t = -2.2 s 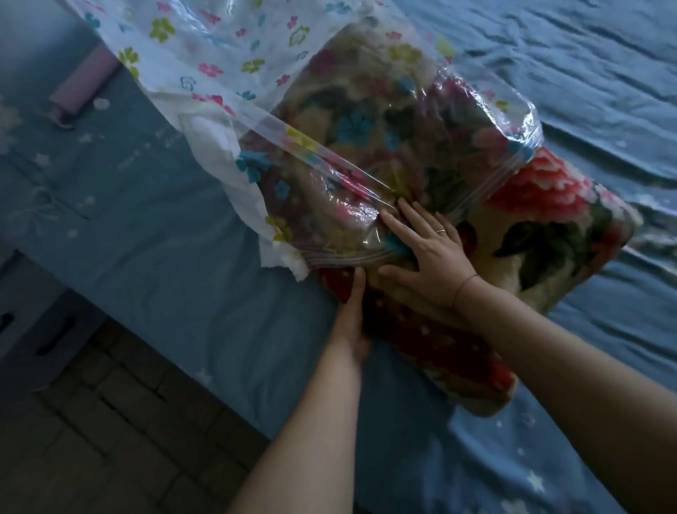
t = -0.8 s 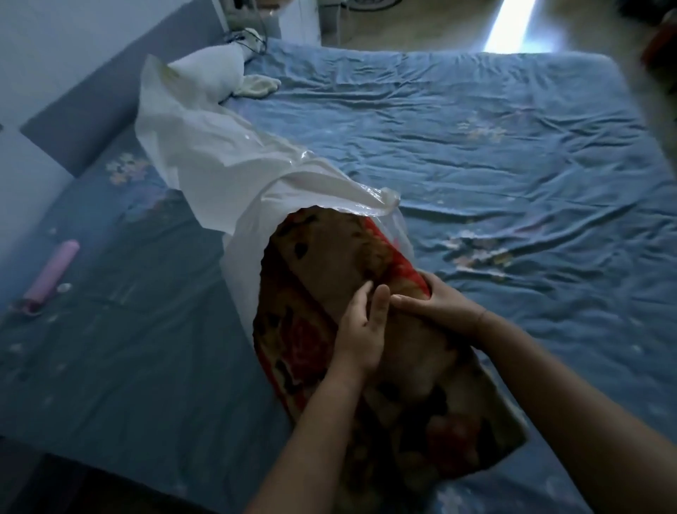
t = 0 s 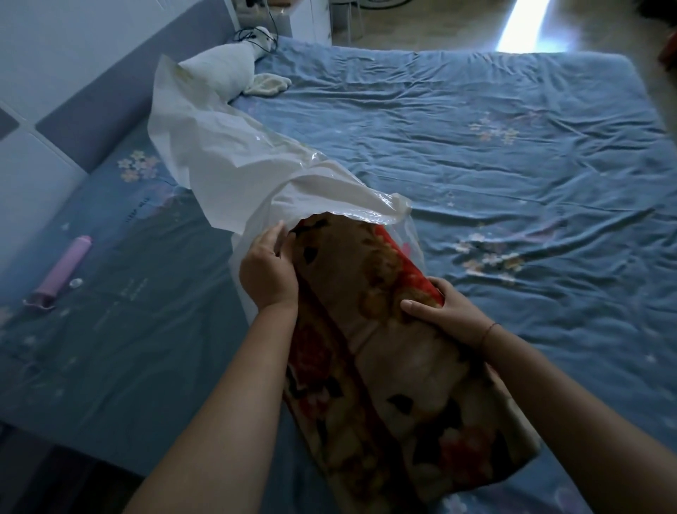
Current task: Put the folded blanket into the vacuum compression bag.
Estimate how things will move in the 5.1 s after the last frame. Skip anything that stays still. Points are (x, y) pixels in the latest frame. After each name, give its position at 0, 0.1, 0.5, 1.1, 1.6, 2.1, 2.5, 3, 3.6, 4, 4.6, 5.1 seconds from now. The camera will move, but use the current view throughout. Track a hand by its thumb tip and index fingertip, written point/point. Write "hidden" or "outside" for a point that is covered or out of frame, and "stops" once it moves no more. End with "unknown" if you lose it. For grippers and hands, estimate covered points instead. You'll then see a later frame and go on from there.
folded floral blanket: (386, 355) (387, 356) (400, 361) (415, 334) (424, 325) (424, 325) (409, 328) (410, 324) (390, 324) (389, 326) (399, 323) (388, 304)
flower-print plastic vacuum bag: (270, 180) (269, 181) (294, 212) (337, 187) (358, 199) (354, 206) (356, 216) (349, 219) (351, 224) (343, 225) (346, 233) (332, 245)
left hand: (287, 232)/(278, 221) (286, 237)/(286, 229) (349, 334)/(352, 325) (381, 355)/(375, 320) (348, 335)/(351, 310) (376, 345)/(376, 340) (325, 355)/(315, 331) (353, 364)/(358, 350) (313, 349)/(329, 359) (328, 345)/(328, 353) (333, 379)/(336, 379) (330, 411)/(332, 415)
right hand: (403, 303)/(415, 278) (403, 301)/(416, 276) (402, 276)/(446, 230) (500, 283)/(495, 262) (434, 323)/(422, 289) (442, 323)/(428, 316) (405, 360)/(420, 324) (381, 369)/(379, 324) (344, 395)/(383, 348) (347, 411)/(380, 345) (410, 430)/(419, 435) (372, 381)/(368, 379)

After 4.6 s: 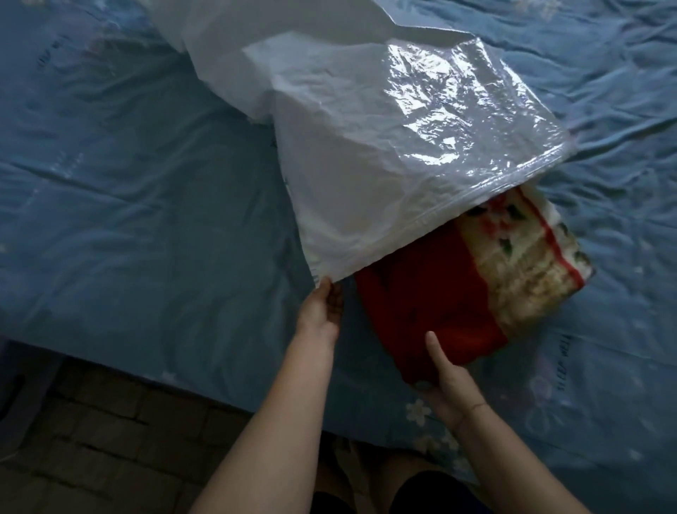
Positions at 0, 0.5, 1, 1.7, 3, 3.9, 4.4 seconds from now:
folded floral blanket: (428, 212) (424, 182) (440, 168) (455, 176) (413, 148) (296, 192) (219, 215)
flower-print plastic vacuum bag: (360, 95) (341, 110) (370, 95) (420, 75) (384, 92) (260, 44) (133, 91)
left hand: (331, 277)/(335, 278) (327, 310)/(332, 314) (425, 237)/(395, 199) (486, 199)/(467, 210) (504, 248)/(462, 212) (299, 204)/(240, 190) (163, 298)/(121, 247)
right hand: (422, 329)/(420, 333) (383, 278)/(374, 278) (508, 268)/(497, 276) (544, 217)/(513, 222) (507, 156)/(505, 170) (224, 274)/(253, 235) (192, 289)/(218, 211)

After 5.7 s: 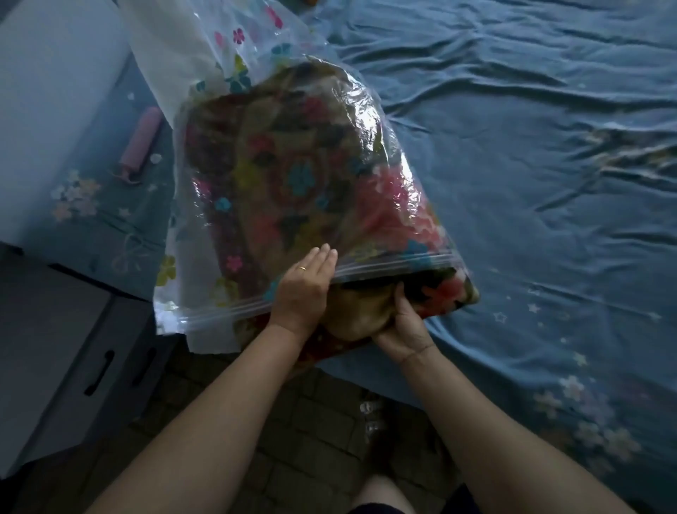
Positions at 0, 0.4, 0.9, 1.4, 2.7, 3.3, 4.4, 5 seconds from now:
folded floral blanket: (317, 201) (287, 192) (285, 197) (269, 195) (273, 192) (288, 193) (293, 190) (438, 202)
flower-print plastic vacuum bag: (280, 159) (252, 150) (250, 147) (233, 151) (249, 153) (274, 145) (252, 140) (390, 149)
left hand: (319, 280)/(328, 264) (285, 262)/(295, 243) (209, 293)/(212, 254) (173, 311)/(132, 325) (383, 252)/(375, 212) (374, 281)/(371, 256) (277, 243)/(282, 236) (489, 290)/(490, 289)
right hand: (393, 279)/(365, 274) (340, 228)/(321, 229) (405, 268)/(409, 261) (375, 217)/(378, 223) (404, 235)/(397, 231) (377, 273)/(399, 239) (429, 233)/(430, 239) (593, 290)/(602, 276)

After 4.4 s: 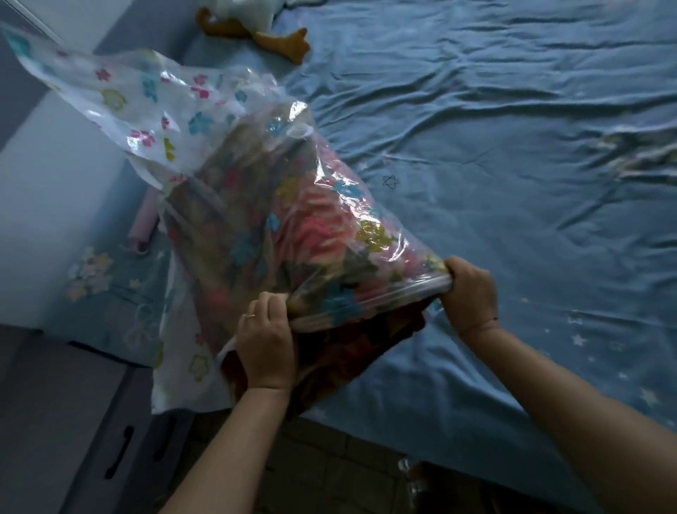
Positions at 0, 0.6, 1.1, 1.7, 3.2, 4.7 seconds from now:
folded floral blanket: (291, 249) (446, 243) (476, 243) (452, 247) (459, 245) hidden
flower-print plastic vacuum bag: (243, 207) (385, 196) (425, 204) (407, 216) (444, 211) hidden
left hand: (279, 307)/(283, 300) (522, 334)/(523, 332) (552, 340)/(559, 309) (528, 369)/(535, 352) (535, 334)/(535, 322) unknown
right hand: (442, 275)/(444, 281) (647, 319)/(653, 300) (645, 324)/(571, 301) outside/(659, 319) (622, 365)/(567, 362) unknown

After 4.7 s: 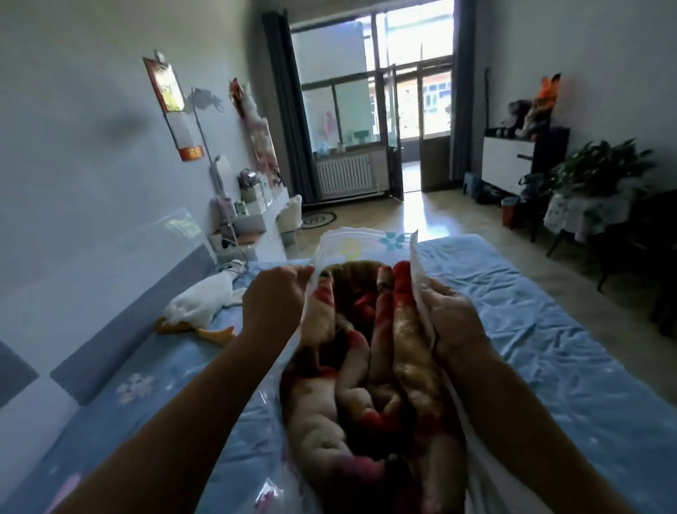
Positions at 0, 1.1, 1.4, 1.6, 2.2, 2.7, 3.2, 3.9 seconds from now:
folded floral blanket: (365, 387) (303, 296) (298, 350) (303, 354) (393, 388) (468, 475) outside outside
flower-print plastic vacuum bag: (365, 408) (310, 266) (291, 300) (306, 302) (442, 338) (578, 469) outside outside
left hand: (312, 259)/(307, 269) (233, 119)/(234, 134) (222, 146)/(227, 164) (272, 162)/(281, 185) (394, 169)/(435, 207) (517, 352)/(507, 357) (468, 473)/(430, 456) (397, 496)/(334, 490)
right hand: (415, 287)/(404, 281) (330, 124)/(324, 133) (306, 158)/(302, 169) (294, 178)/(287, 184) (442, 216)/(438, 208) (617, 365)/(604, 352) (549, 467)/(559, 477) (516, 494)/(567, 482)

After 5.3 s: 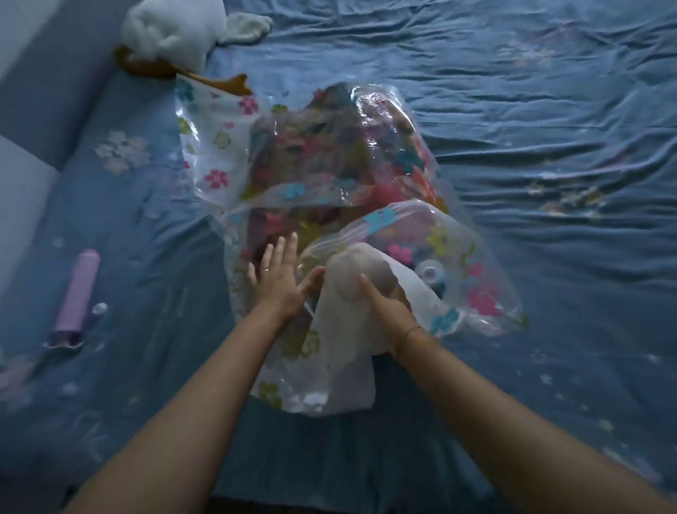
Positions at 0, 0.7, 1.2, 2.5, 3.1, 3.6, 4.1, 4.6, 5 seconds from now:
folded floral blanket: (338, 196) (353, 249) stops
flower-print plastic vacuum bag: (338, 238) (352, 298) (374, 320) (378, 353) (357, 353) (336, 401) (324, 423) (327, 418) (328, 426)
left hand: (320, 265)/(291, 231) (334, 458)/(275, 377) (254, 498)/(255, 498) outside outside outside outside outside outside
right hand: (365, 275)/(378, 274) (611, 377)/(498, 359) (647, 492)/(561, 437) (586, 495)/(592, 513) outside outside outside outside outside

